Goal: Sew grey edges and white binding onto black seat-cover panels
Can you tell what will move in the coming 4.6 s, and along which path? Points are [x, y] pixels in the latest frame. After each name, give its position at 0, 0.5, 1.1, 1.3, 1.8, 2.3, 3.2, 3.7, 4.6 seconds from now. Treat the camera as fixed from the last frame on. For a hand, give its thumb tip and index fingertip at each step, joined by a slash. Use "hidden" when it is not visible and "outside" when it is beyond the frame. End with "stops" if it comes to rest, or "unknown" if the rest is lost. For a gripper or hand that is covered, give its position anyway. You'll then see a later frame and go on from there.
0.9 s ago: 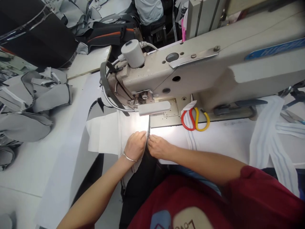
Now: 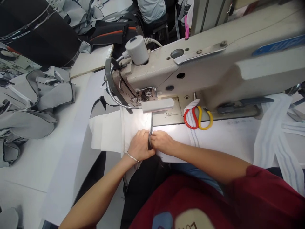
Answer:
black and grey seat-cover panel: [128, 170] [128, 168] [128, 167] [129, 164] [131, 154] [128, 151] [124, 150] [126, 148] [123, 142]
left hand: [151, 147]/[151, 135] [145, 138]/[149, 135] [146, 138]/[150, 134] [146, 138]/[150, 134] [147, 128]/[151, 124] [148, 118]/[149, 117] [144, 127]/[149, 124] [146, 125]/[150, 124] [147, 120]/[149, 120]

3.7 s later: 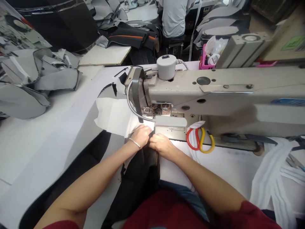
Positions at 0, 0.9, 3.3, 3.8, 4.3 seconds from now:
black and grey seat-cover panel: [121, 155] [119, 148] [107, 132] [109, 135] [112, 132]
left hand: [147, 135]/[151, 134] [149, 130]/[151, 129] [145, 119]/[145, 120] [147, 128]/[148, 127] unknown
right hand: [150, 144]/[152, 148] [151, 142]/[149, 143] [151, 124]/[153, 125] [152, 140]/[149, 130] [148, 139]/[148, 134]

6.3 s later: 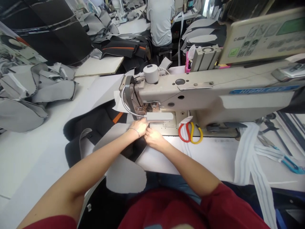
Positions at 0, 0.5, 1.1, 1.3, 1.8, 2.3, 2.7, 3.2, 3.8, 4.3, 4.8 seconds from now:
black and grey seat-cover panel: [111, 130] [110, 131] [109, 130] [109, 129] [111, 129] [110, 129] [112, 126] [111, 126] [111, 126] [112, 124] [112, 123]
right hand: [145, 137]/[146, 137] [145, 138]/[145, 139] [147, 132]/[146, 134] [144, 133]/[143, 131] [145, 138]/[145, 138] [145, 139]/[144, 139] [142, 136]/[141, 134] [141, 142]/[140, 141] [142, 142]/[141, 142] [141, 139]/[140, 138] [144, 141]/[142, 141]

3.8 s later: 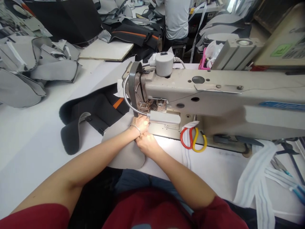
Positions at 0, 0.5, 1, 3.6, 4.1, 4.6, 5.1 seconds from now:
black and grey seat-cover panel: [110, 117] [110, 116] [110, 114] [111, 113] [112, 113] [112, 112] [112, 108]
left hand: [149, 122]/[147, 122] [147, 124]/[147, 122] [146, 124]/[148, 123] [149, 121]/[150, 122] [143, 131]/[145, 131] [145, 129]/[147, 130] [147, 123]/[148, 125]
right hand: [140, 140]/[138, 140] [139, 137]/[138, 136] [142, 139]/[140, 139] [144, 136]/[143, 134] [139, 144]/[141, 146] [141, 142]/[142, 144] [145, 130]/[143, 130]

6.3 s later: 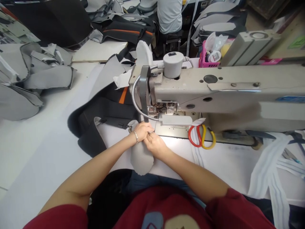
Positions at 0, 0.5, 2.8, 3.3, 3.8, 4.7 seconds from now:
black and grey seat-cover panel: [116, 108] [117, 106] [101, 97] [86, 165] [103, 165] [113, 158]
left hand: [151, 130]/[153, 132] [148, 124]/[153, 126] [127, 103]/[131, 105] unknown
right hand: [147, 140]/[144, 138] [147, 138]/[145, 132] [157, 131]/[151, 122] [137, 129]/[134, 121] [147, 142]/[148, 145] [158, 131]/[157, 136]

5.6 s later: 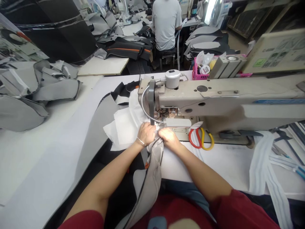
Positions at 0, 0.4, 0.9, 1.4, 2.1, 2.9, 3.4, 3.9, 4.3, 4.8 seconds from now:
black and grey seat-cover panel: [122, 156] [121, 160] [127, 167] [127, 167] [127, 165] [123, 161] [120, 160] [117, 161] stops
white striped binding strip: [197, 153] [197, 153] [189, 165] [179, 165] [166, 160] [162, 161] [164, 163] [166, 163] [168, 164] [160, 153]
left hand: [153, 132]/[156, 130] [159, 133]/[164, 135] [196, 149]/[196, 151] [192, 138]/[193, 149] [158, 139]/[155, 132] [153, 134]/[154, 135] [155, 135]/[156, 134] [156, 135]/[156, 135] [156, 131]/[158, 131] [160, 140]/[155, 138]
right hand: [162, 134]/[162, 140] [182, 147]/[186, 148] [192, 177]/[193, 176] [190, 151]/[183, 146] [164, 133]/[161, 134] [162, 135]/[158, 132] [161, 133]/[157, 131] [159, 133]/[156, 128] [160, 132]/[157, 126] [155, 170]/[152, 165]

